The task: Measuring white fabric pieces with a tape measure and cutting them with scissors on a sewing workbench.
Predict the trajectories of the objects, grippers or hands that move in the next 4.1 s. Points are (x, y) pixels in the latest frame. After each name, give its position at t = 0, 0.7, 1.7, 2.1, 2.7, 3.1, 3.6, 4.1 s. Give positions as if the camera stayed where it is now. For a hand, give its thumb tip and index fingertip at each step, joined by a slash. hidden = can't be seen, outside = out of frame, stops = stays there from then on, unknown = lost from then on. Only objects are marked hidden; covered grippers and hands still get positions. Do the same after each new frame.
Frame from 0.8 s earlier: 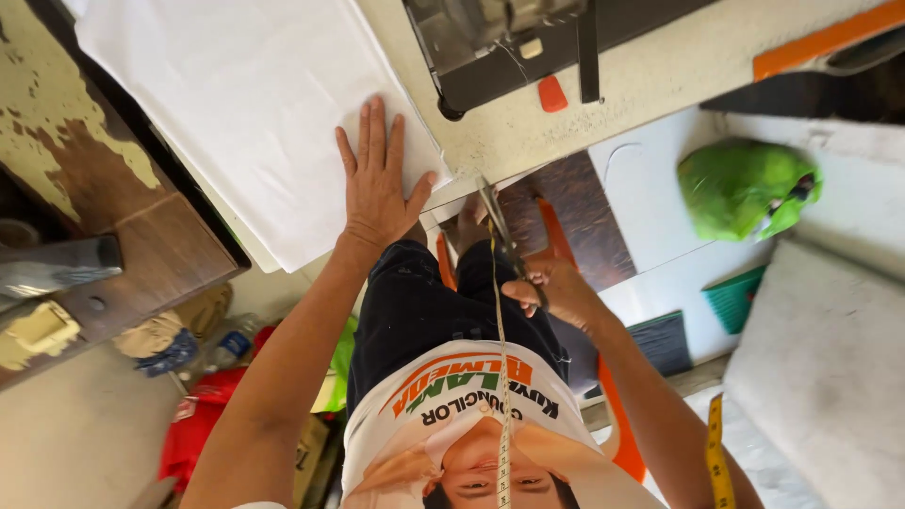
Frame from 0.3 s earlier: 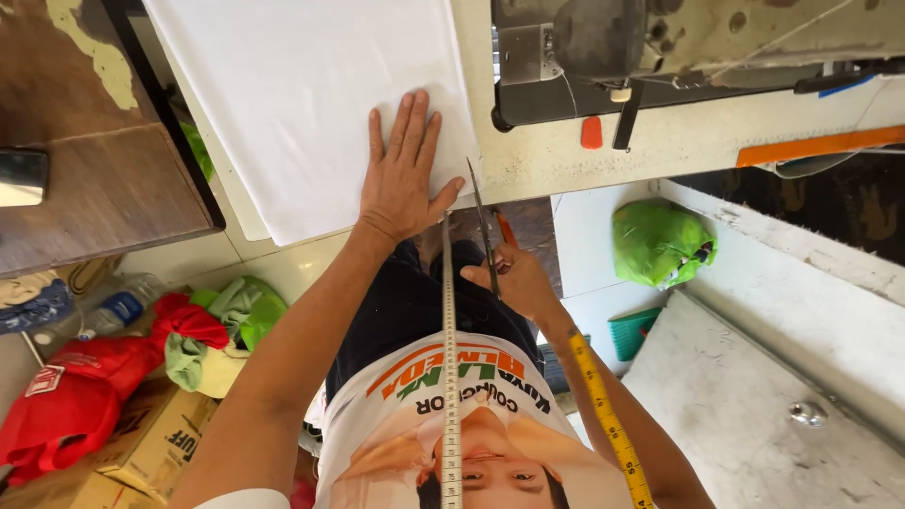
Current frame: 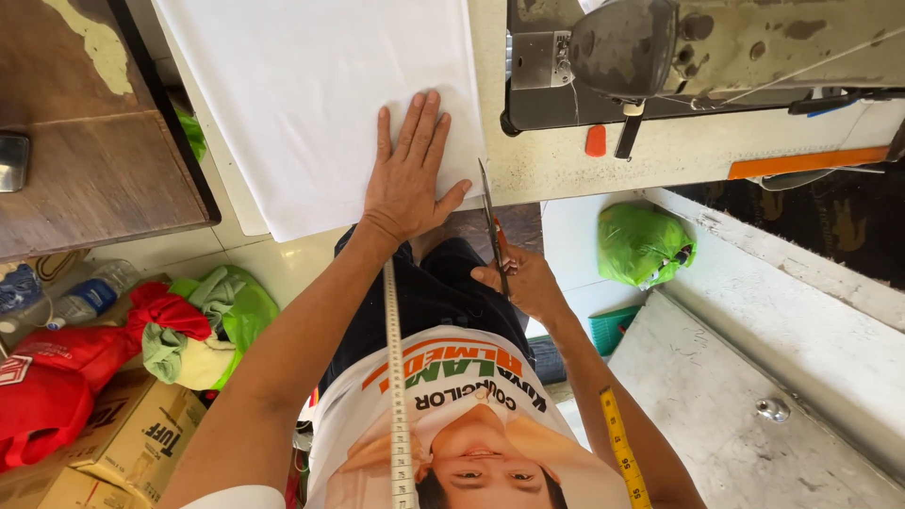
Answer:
black-handled tailor's scissors: (493, 233) (494, 234) (480, 198) (474, 205) (470, 189) (461, 157) (456, 130) (446, 82)
large folded white fabric: (325, 78) (325, 78) (312, 32) (316, 39) (307, 17) stops
left hand: (473, 177)/(447, 110) (468, 172)/(450, 110) (401, 88)/(375, 27) (410, 139)/(387, 80) (410, 150)/(388, 95) (407, 152)/(387, 97) outside outside
right hand: (472, 272)/(496, 278) (470, 273)/(493, 281) (455, 238)/(494, 252) (447, 242)/(476, 254) (444, 228)/(478, 245) (428, 197)/(463, 220) (426, 172)/(466, 189) (415, 126)/(458, 151)

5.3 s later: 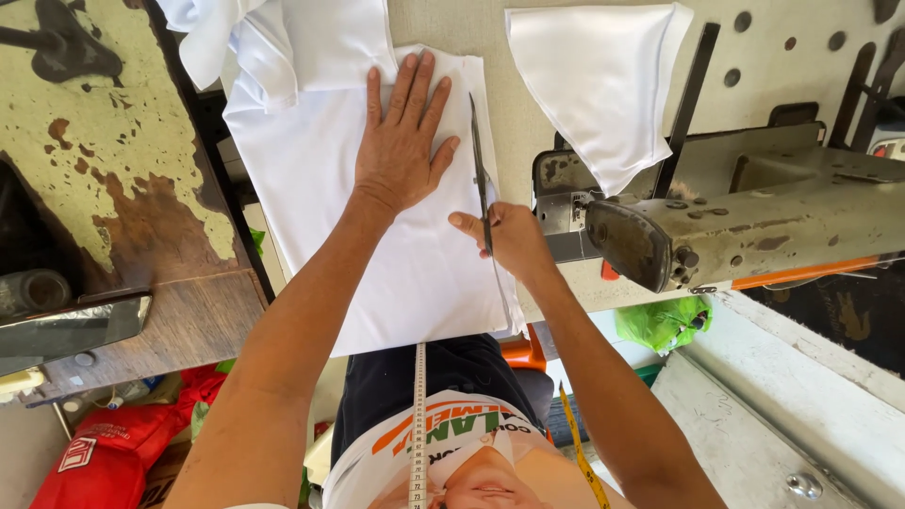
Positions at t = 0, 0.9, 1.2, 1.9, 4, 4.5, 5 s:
black-handled tailor's scissors: (481, 178) (475, 146) (483, 148) (641, 339) (679, 256) stops
left hand: (460, 136)/(447, 76) (458, 136)/(446, 76) (461, 136)/(448, 78) (484, 293)/(489, 261) (416, 354)/(419, 348) (420, 334)/(415, 328) (413, 293)/(412, 291)
right hand: (450, 214)/(492, 235) (442, 175)/(488, 201) (451, 176)/(486, 207) (600, 351)/(616, 376) unknown

